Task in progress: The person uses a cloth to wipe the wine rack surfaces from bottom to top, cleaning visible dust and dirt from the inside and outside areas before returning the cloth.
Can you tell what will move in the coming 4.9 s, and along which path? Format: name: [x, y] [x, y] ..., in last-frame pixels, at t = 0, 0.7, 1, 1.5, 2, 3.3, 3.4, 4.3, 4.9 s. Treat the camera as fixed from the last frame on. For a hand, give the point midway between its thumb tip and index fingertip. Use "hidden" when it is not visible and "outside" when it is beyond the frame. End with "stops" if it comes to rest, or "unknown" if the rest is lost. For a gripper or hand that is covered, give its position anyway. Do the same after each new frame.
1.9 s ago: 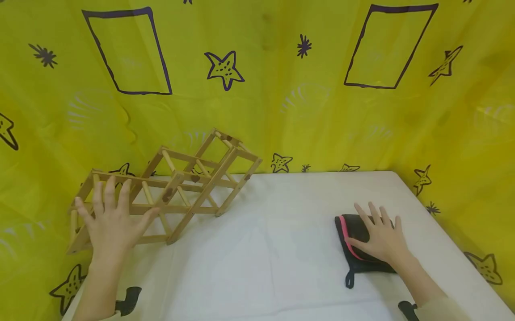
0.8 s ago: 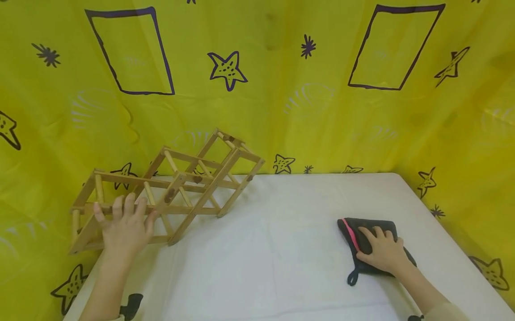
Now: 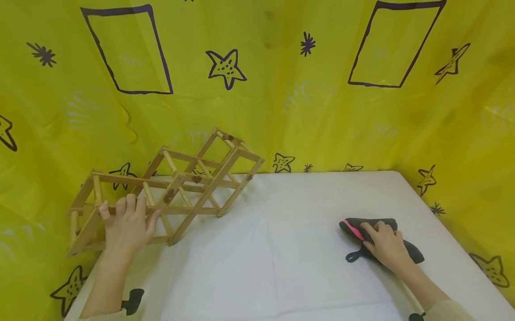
wooden folding wine rack: [179, 189] [178, 189] [183, 190] [196, 193] [216, 196] [239, 197] stops
black cloth with pink trim: [376, 240] [353, 226] [340, 221] [330, 214] [324, 215] [347, 224] [341, 222] [323, 211] [322, 215]
left hand: [151, 209] [153, 210] [156, 210] [168, 213] [186, 213] [191, 195] [187, 194] [194, 199] [193, 199]
right hand: [367, 236] [346, 225] [334, 221] [326, 219] [320, 223] [341, 229] [337, 229] [313, 218] [314, 218]

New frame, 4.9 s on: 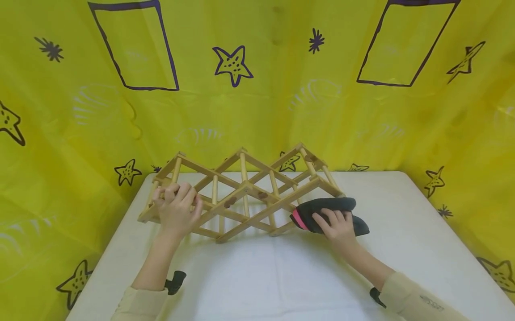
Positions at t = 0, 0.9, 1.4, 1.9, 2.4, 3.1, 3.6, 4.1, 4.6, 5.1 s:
black cloth with pink trim: [327, 216] [310, 226] [326, 214] [332, 213] [309, 227] [342, 219] [375, 179] [344, 165] [329, 160] [328, 161]
right hand: [319, 218] [306, 232] [318, 219] [323, 219] [305, 234] [336, 227] [363, 184] [331, 177] [319, 172] [318, 173]

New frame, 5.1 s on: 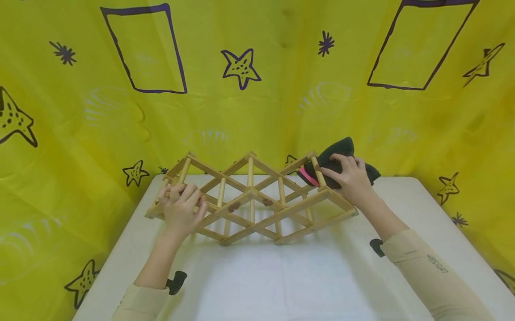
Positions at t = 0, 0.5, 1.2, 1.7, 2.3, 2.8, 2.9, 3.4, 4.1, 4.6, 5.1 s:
black cloth with pink trim: [336, 165] [337, 167] [352, 174] [352, 174] [347, 170] [360, 170] [364, 168] [353, 161] [335, 163] [333, 165] [330, 163]
right hand: [326, 178] [324, 174] [336, 178] [338, 176] [335, 174] [348, 174] [353, 172] [345, 165] [326, 175] [323, 178] [322, 172]

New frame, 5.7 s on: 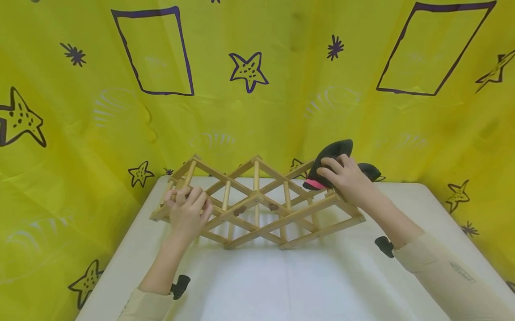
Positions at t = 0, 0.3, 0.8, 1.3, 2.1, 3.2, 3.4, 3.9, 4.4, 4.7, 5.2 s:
wooden folding wine rack: [257, 202] [257, 202] [257, 202] [256, 202] [257, 203] [268, 201] [273, 200] [283, 195] stops
black cloth with pink trim: [337, 167] [339, 166] [338, 168] [337, 161] [357, 159] [352, 186] [350, 195] [335, 213] [326, 203] stops
left hand: [209, 200] [209, 200] [209, 200] [209, 200] [209, 200] [220, 197] [225, 195] [238, 192] [243, 191] stops
right hand: [328, 175] [330, 176] [329, 178] [327, 171] [350, 171] [339, 201] [336, 210] [326, 221] [316, 210] [307, 208] [301, 209]

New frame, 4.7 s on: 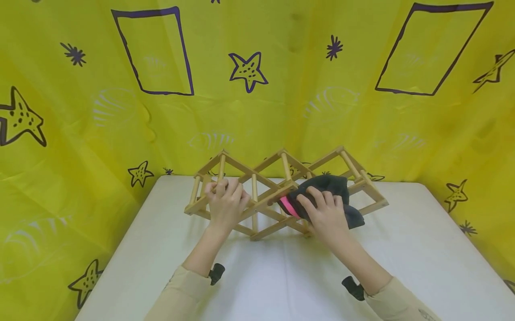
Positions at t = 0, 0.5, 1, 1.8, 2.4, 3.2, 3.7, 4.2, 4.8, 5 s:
wooden folding wine rack: [286, 193] [285, 194] [285, 194] [286, 194] [286, 194] [286, 194] [286, 194] [297, 192] [315, 190] [315, 190]
black cloth with pink trim: [321, 201] [322, 201] [324, 202] [326, 210] [327, 211] [325, 210] [334, 214] [346, 220] [354, 222] [353, 221]
left hand: [242, 191] [243, 191] [243, 191] [242, 192] [242, 192] [242, 191] [242, 190] [254, 188] [274, 185] [277, 187]
right hand: [307, 207] [300, 208] [300, 201] [305, 203] [305, 204] [304, 203] [313, 207] [326, 214] [333, 216] [332, 217]

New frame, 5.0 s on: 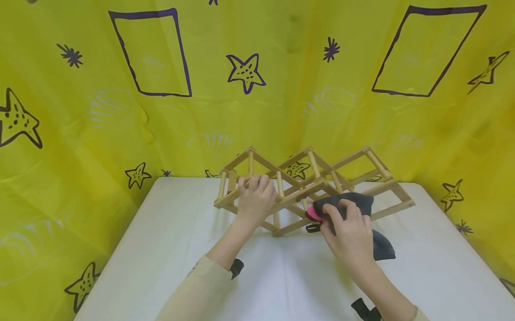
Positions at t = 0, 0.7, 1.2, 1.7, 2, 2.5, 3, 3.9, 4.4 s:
black cloth with pink trim: [351, 221] [325, 207] [322, 206] [321, 207] [309, 217] [327, 209] [319, 213] [323, 210] [318, 213]
right hand: [330, 217] [300, 209] [300, 206] [299, 203] [286, 213] [303, 207] [294, 212] [298, 208] [293, 211]

